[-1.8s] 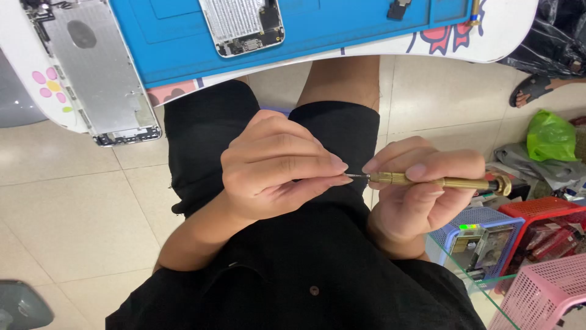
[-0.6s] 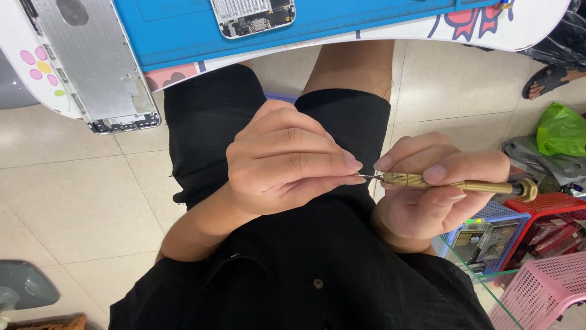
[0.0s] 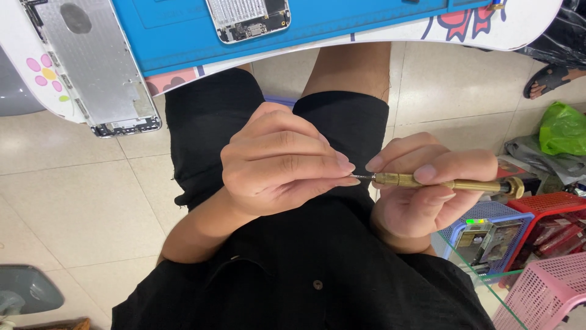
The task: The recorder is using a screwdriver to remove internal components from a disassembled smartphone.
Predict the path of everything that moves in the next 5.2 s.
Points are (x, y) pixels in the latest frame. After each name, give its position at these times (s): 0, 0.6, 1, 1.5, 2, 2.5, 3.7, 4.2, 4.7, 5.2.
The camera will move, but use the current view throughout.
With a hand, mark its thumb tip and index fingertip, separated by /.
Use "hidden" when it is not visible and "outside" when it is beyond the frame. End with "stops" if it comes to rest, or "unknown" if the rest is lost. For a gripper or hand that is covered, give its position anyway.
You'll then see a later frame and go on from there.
gold precision screwdriver: (440, 182) (434, 183) (431, 180) (428, 176) (427, 131) (355, 6) (340, 22) (310, 42) (314, 28) (293, 44)
left hand: (358, 184)/(346, 164) (355, 184)/(339, 164) (353, 186)/(342, 162) (354, 184)/(343, 156) (293, 103)/(276, 86) (271, 49)/(263, 16) (270, 36)/(259, 9) (270, 41)/(259, 13) (267, 52)/(256, 19) (266, 49)/(252, 23)
right hand: (444, 193)/(434, 166) (439, 195)/(433, 166) (436, 190)/(433, 164) (434, 187)/(430, 161) (441, 137)/(429, 118) (321, 3)/outside (308, 22)/(333, 18) (274, 38)/(283, 25) (320, 33)/(313, 19) (282, 51)/(291, 46)

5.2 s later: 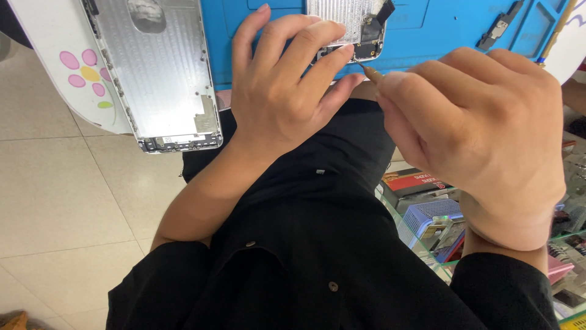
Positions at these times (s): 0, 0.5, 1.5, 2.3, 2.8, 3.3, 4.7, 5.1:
gold precision screwdriver: (407, 92) (420, 88) (413, 93) outside (573, 82) (583, 24) (507, 33) (500, 33)
left hand: (348, 77)/(346, 49) (350, 75)/(347, 46) (351, 72)/(350, 46) (362, 67)/(363, 41) (377, 72)/(374, 43) (423, 62)/(397, 34) (432, 63)/(439, 37) (429, 68)/(430, 49)
right hand: (390, 94)/(406, 94) (399, 89)/(436, 90) (389, 85)/(422, 87) (508, 114)/(540, 109) (572, 82)/outside (579, 13)/(585, 8) (541, 19)/(503, 23) (529, 13)/(490, 24)

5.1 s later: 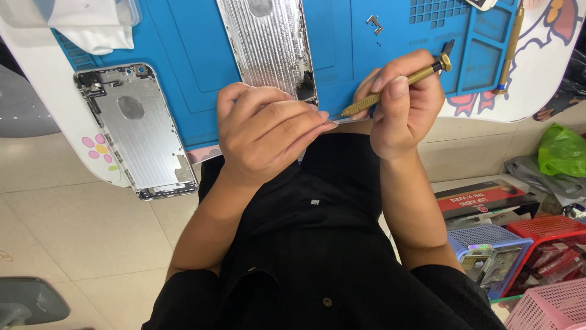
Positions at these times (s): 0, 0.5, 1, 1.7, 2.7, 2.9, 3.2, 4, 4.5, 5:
gold precision screwdriver: (389, 91) (395, 93) (395, 92) (393, 92) (390, 92) (389, 92) (389, 92) (356, 117) (327, 109) (331, 111)
left hand: (333, 124)/(323, 113) (333, 124)/(320, 117) (334, 126)/(320, 119) (330, 124)/(312, 114) (326, 122)/(314, 120) (324, 122)/(314, 120) (325, 122)/(313, 120) (295, 120)/(274, 82) (278, 106)/(273, 78) (274, 107)/(272, 80)
right hand: (400, 78)/(386, 82) (402, 87)/(389, 86) (402, 88)/(389, 83) (402, 85)/(389, 83) (396, 91)/(384, 84) (395, 87)/(384, 82) (393, 87)/(383, 82) (327, 111)/(352, 99) (307, 123)/(317, 103) (314, 124)/(325, 102)

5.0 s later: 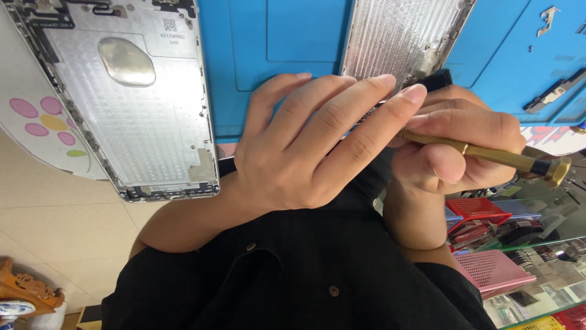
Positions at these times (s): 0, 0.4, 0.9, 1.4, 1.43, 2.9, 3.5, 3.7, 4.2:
gold precision screwdriver: (469, 150) (466, 158) (449, 169) (427, 195) (425, 197) hidden (488, 250) (575, 202) outside
left hand: (379, 122)/(413, 87) (382, 129)/(417, 89) (378, 133)/(410, 92) (383, 151)/(409, 120) (386, 154)/(409, 123) (375, 166)/(431, 147) (412, 175)/(455, 145) (406, 165)/(443, 129) (540, 135)/outside
right hand: (450, 171)/(438, 121) (427, 178)/(433, 123) (364, 152)/(404, 116) (373, 180)/(450, 187) (381, 183)/(446, 196) (385, 194)/(430, 204) (456, 246)/(482, 242) (549, 193)/(580, 190) outside

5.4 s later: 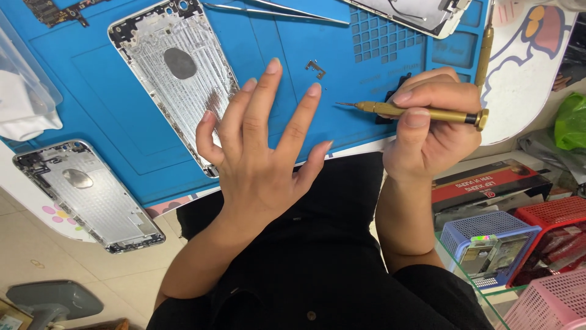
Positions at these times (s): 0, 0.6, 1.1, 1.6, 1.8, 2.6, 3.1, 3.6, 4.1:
gold precision screwdriver: (412, 112) (408, 113) (403, 119) (413, 104) (409, 111) (388, 111) (394, 119) (372, 288) (372, 322)
tiny screw: hidden hidden (317, 93) (317, 93) (317, 93) (317, 93) (324, 102) (302, 277) (302, 315)
left hand: (327, 139)/(314, 92) (321, 141)/(310, 103) (222, 221)/(216, 200) (211, 234)/(211, 213) (215, 228)/(215, 211) (237, 205)/(231, 195) (238, 205)/(227, 198) (290, 319)/(269, 309) outside
right hand: (413, 110)/(413, 93) (407, 111)/(408, 96) (403, 120)/(404, 104) (430, 105)/(416, 90) (424, 106)/(414, 96) (383, 111)/(393, 95) (386, 117)/(390, 105) (392, 315)/(375, 263) outside/(376, 299)

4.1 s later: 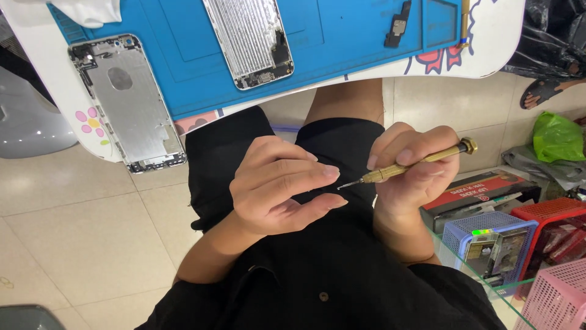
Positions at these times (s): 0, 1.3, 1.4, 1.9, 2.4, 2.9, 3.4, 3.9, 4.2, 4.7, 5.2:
gold precision screwdriver: (409, 165) (409, 190) (409, 200) (414, 193) (413, 190) (406, 217) (405, 208) (404, 201) (398, 188) (359, 77) (326, 56)
tiny screw: (339, 188) (335, 202) (334, 201) (340, 198) (338, 195) (336, 214) (337, 210) (337, 205) (327, 193) (300, 98) hidden
left hand: (348, 201)/(330, 173) (343, 213)/(326, 189) (343, 213)/(324, 191) (343, 206)/(321, 182) (340, 200)/(326, 180) (338, 221)/(328, 211) (338, 225)/(326, 206) (337, 218)/(325, 198) (332, 204)/(311, 184) (281, 95)/(262, 66) (274, 77)/(262, 48)
right hand: (437, 174)/(409, 155) (422, 211)/(412, 177) (415, 214)/(409, 182) (428, 213)/(418, 182) (421, 214)/(410, 183) (418, 240)/(408, 201) (424, 229)/(409, 193) (420, 221)/(408, 188) (417, 207)/(404, 175) (349, 74)/(361, 64) (301, 64)/(318, 52)

